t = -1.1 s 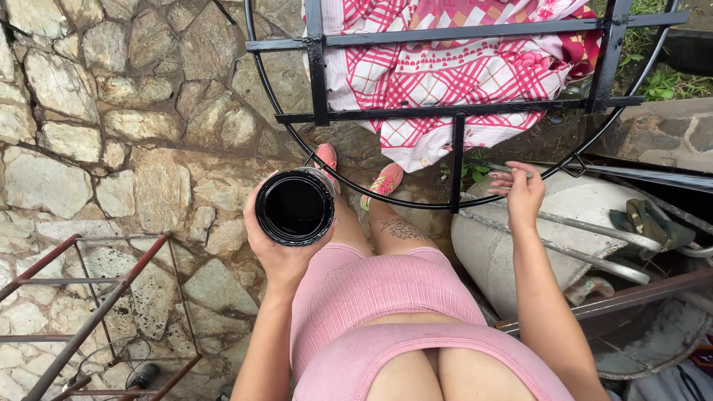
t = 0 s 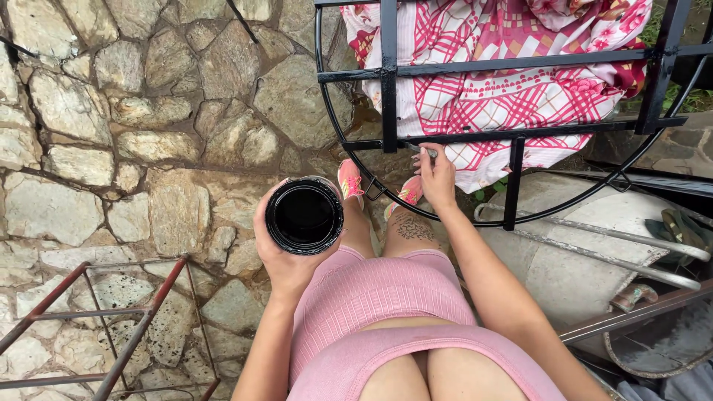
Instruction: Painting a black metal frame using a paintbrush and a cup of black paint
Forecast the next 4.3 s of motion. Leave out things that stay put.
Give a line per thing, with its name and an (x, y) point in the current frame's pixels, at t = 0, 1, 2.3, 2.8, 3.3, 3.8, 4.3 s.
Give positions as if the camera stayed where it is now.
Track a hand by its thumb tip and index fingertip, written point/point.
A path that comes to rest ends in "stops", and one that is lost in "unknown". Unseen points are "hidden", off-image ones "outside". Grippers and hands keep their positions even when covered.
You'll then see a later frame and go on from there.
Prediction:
can of black paint: (304, 215) (311, 190) (324, 164) (345, 161) (374, 177) (385, 187) (382, 192)
small paintbrush: (420, 149) (451, 152) (543, 133) (483, 143) (434, 158) (448, 161) (460, 157)
left hand: (342, 232)/(276, 191) (344, 212)/(288, 160) (354, 189)/(301, 133) (374, 188)/(325, 128) (398, 205)/(358, 143) (404, 216)/(371, 153) (405, 219)/(371, 157)
right hand: (424, 151)/(419, 146) (452, 151)/(449, 146) (538, 133)/(537, 131) (487, 150)/(486, 143) (437, 167)/(439, 155) (449, 168)/(452, 158) (453, 167)/(457, 156)

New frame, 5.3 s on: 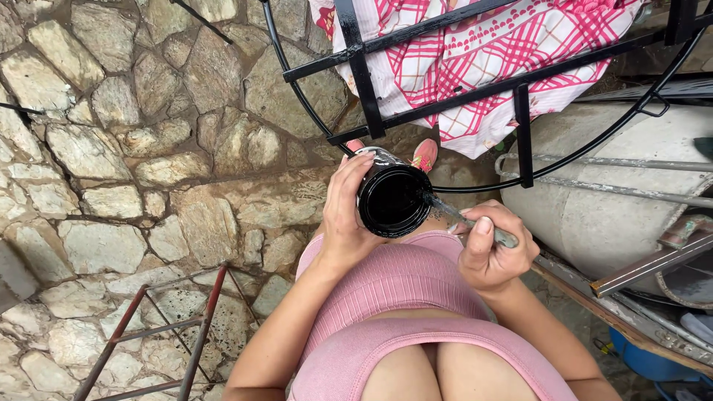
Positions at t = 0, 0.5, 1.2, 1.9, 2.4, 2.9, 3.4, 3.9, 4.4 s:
can of black paint: (392, 198) (370, 186) (360, 182) (357, 177) (356, 179) (355, 176) (376, 177) (456, 192) (467, 284)
small paintbrush: (465, 219) (504, 142) (477, 118) (460, 127) (461, 132) (505, 112) (485, 117) (439, 139) (647, 128)
left hand: (410, 217)/(370, 163) (394, 211)/(346, 153) (388, 206)/(338, 150) (384, 203)/(334, 145) (383, 204)/(332, 144) (384, 201)/(334, 143) (403, 200)/(356, 145) (483, 212)/(434, 162) (504, 285)/(437, 272)
right hand: (487, 217)/(471, 215) (525, 145)/(516, 144) (497, 119)/(489, 117) (465, 134)/(465, 128) (466, 138)/(465, 133) (512, 116)/(510, 113) (496, 121)/(490, 119) (451, 140)/(443, 139) (681, 141)/(666, 133)

